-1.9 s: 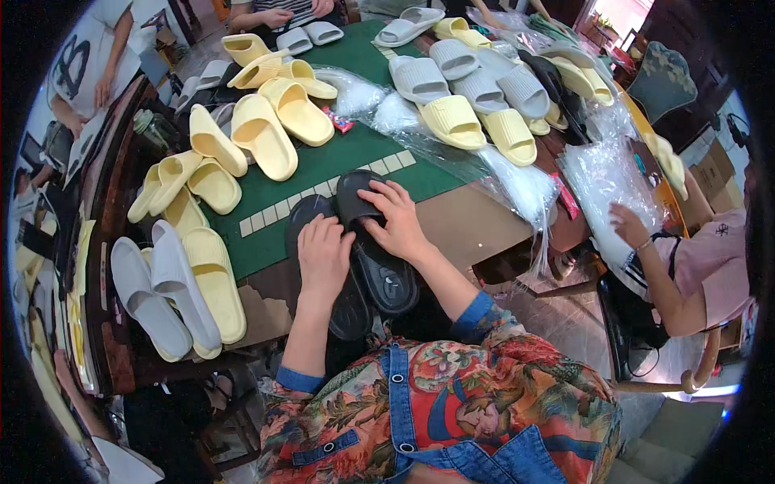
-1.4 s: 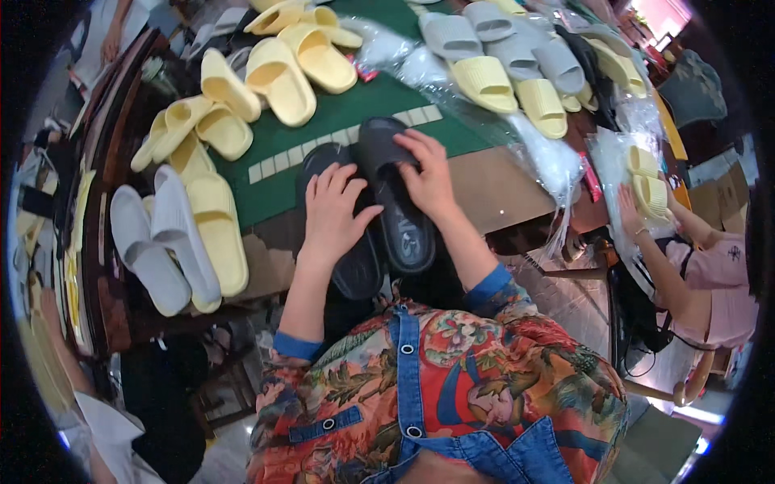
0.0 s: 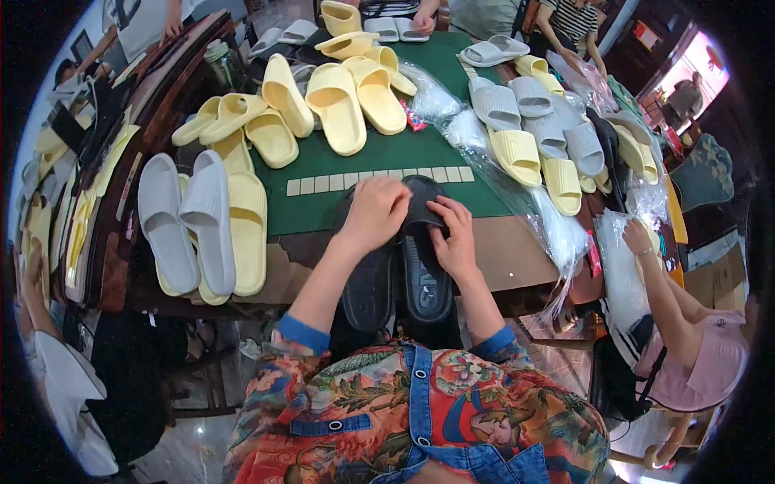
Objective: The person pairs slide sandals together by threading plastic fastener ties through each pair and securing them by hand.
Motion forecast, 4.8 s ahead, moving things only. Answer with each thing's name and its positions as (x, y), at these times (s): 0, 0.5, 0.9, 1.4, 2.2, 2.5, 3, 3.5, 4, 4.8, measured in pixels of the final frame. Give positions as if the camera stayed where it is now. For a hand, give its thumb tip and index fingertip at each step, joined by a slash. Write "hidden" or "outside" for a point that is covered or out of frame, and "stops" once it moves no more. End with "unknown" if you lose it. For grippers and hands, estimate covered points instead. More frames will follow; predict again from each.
pair of black slide sandals: (397, 252) (412, 252) (418, 252) (411, 250) (404, 246) (404, 246) (404, 246) (386, 254) (391, 255) (301, 260)
left hand: (407, 199)/(402, 198) (394, 219)/(393, 212) (393, 220)/(389, 208) (394, 233)/(391, 223) (362, 195)/(364, 197) (385, 186)/(378, 182) (379, 154)/(376, 155) (385, 258)/(372, 240) (407, 239)/(390, 246) (347, 251)/(318, 233)
right hand: (435, 228)/(433, 203) (397, 231)/(400, 212) (402, 218)/(406, 212) (398, 220)/(400, 212) (418, 251)/(416, 245) (437, 249)/(433, 241) (468, 477)/(518, 429) (472, 186)/(477, 164) (461, 197)/(449, 192) (454, 199)/(447, 199)

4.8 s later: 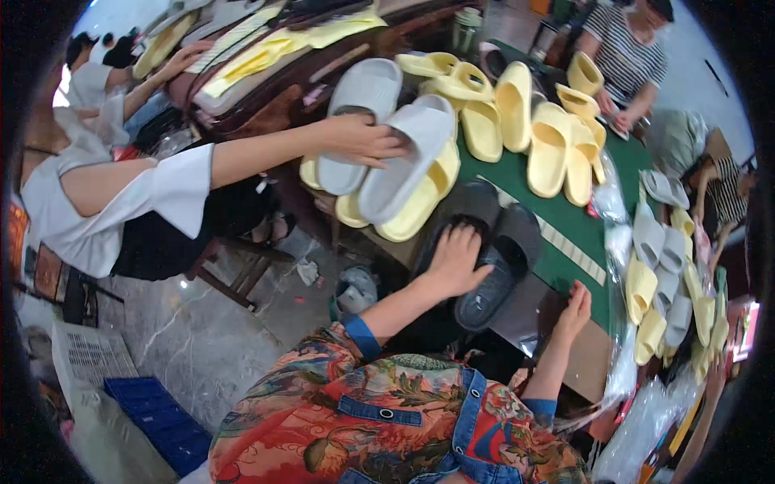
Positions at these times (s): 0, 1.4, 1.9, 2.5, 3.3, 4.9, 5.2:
pair of black slide sandals: (478, 252) (381, 142) (378, 144) (381, 144) (381, 139) stops
left hand: (488, 266)/(477, 235) (396, 130)/(378, 116) (394, 140)/(375, 120) (394, 141)/(373, 118) (387, 133)/(376, 114) (451, 245)/(447, 228) (485, 282)/(491, 278)
right hand: (581, 287)/(574, 283) (568, 239)/(556, 234) (552, 231)/(546, 223) (466, 216)/(467, 206) (513, 235)/(512, 236) stops

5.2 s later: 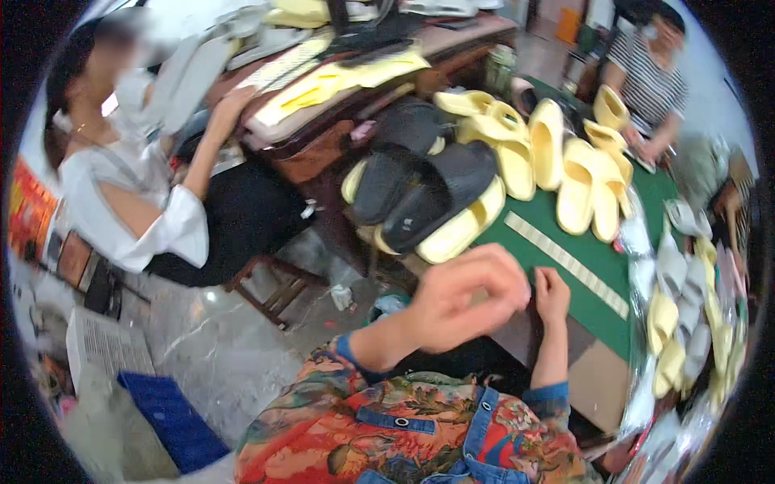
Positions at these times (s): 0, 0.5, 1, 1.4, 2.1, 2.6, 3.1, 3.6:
left hand: (510, 305)/(516, 302) (371, 481)/outside (384, 446)/(425, 466) (609, 439)/(644, 424) (574, 418)/(607, 405) (493, 466)/outside (510, 318)/(517, 301) (507, 325)/(512, 312)
right hand: (540, 272)/(540, 272) (537, 267)/(537, 266) (540, 264)/(538, 264) (540, 269)/(539, 268) (541, 265)/(539, 265) (543, 264)/(541, 266) (673, 291)/(691, 289) (689, 277)/(694, 272)

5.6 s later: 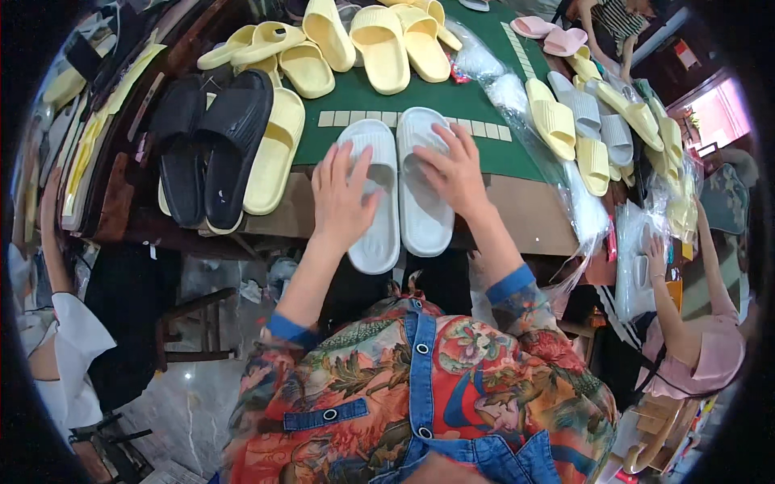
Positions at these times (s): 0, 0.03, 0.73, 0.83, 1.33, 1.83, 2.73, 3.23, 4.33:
pair of light gray slide sandals: (397, 188) (397, 188) (423, 184) (426, 187) (431, 187) (415, 197) (393, 193) (397, 190) (397, 186)
left hand: (370, 189)/(360, 155) (372, 180)/(366, 144) (393, 204)/(396, 182) (379, 200)/(380, 191) (357, 169)/(371, 164) (378, 180)/(371, 183) (379, 183)/(371, 173) (383, 183)/(373, 172) (406, 194)/(389, 171)
right hand: (430, 170)/(423, 148) (428, 170)/(419, 152) (406, 196)/(406, 189) (392, 196)/(392, 189) (386, 188)/(383, 180) (395, 136)/(388, 131) (399, 102)/(397, 103) (420, 103)/(425, 109) (447, 111)/(446, 117)

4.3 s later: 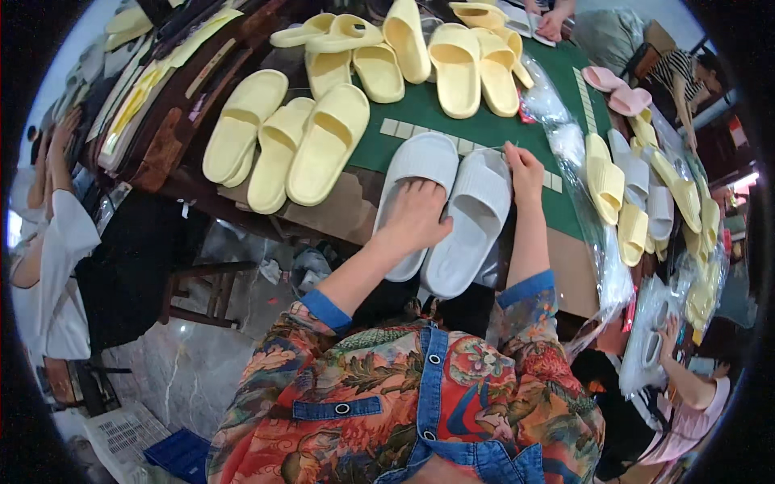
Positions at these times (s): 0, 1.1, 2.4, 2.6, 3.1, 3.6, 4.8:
pair of light gray slide sandals: (444, 214) (439, 211) (441, 209) (439, 212) (436, 213) (304, 141) (271, 122)
left hand: (448, 220)/(437, 194) (449, 212)/(437, 185) (454, 210)/(440, 186) (453, 208)/(440, 185) (445, 205)/(436, 188) (292, 140)/(282, 130) (365, 178)/(356, 155)

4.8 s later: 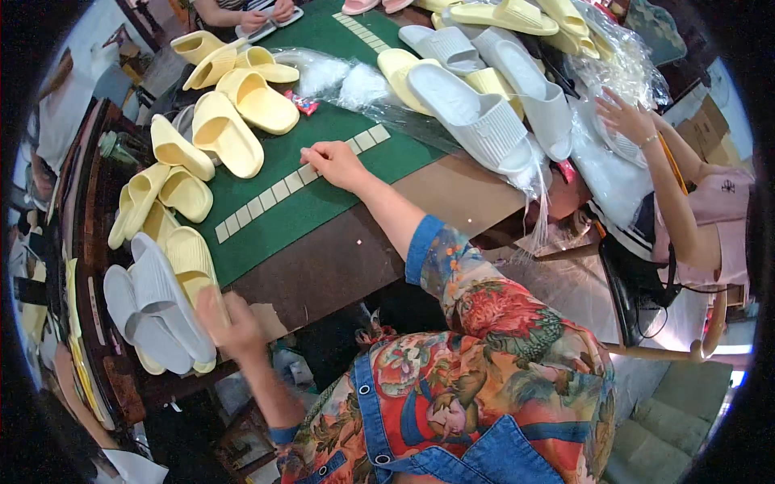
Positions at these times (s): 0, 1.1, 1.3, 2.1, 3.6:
pair of light gray slide sandals: (503, 106) (486, 105) (476, 113) (395, 174) (329, 257)
left hand: (231, 295)/(210, 288) (294, 276)/(285, 269) (293, 275)/(285, 271) (303, 274)/(296, 265) (305, 289)/(282, 247)
right hand: (303, 152)/(306, 164) (511, 101)/(493, 79) (492, 113)/(478, 87) (411, 150)/(410, 153) (326, 259)/(332, 246)

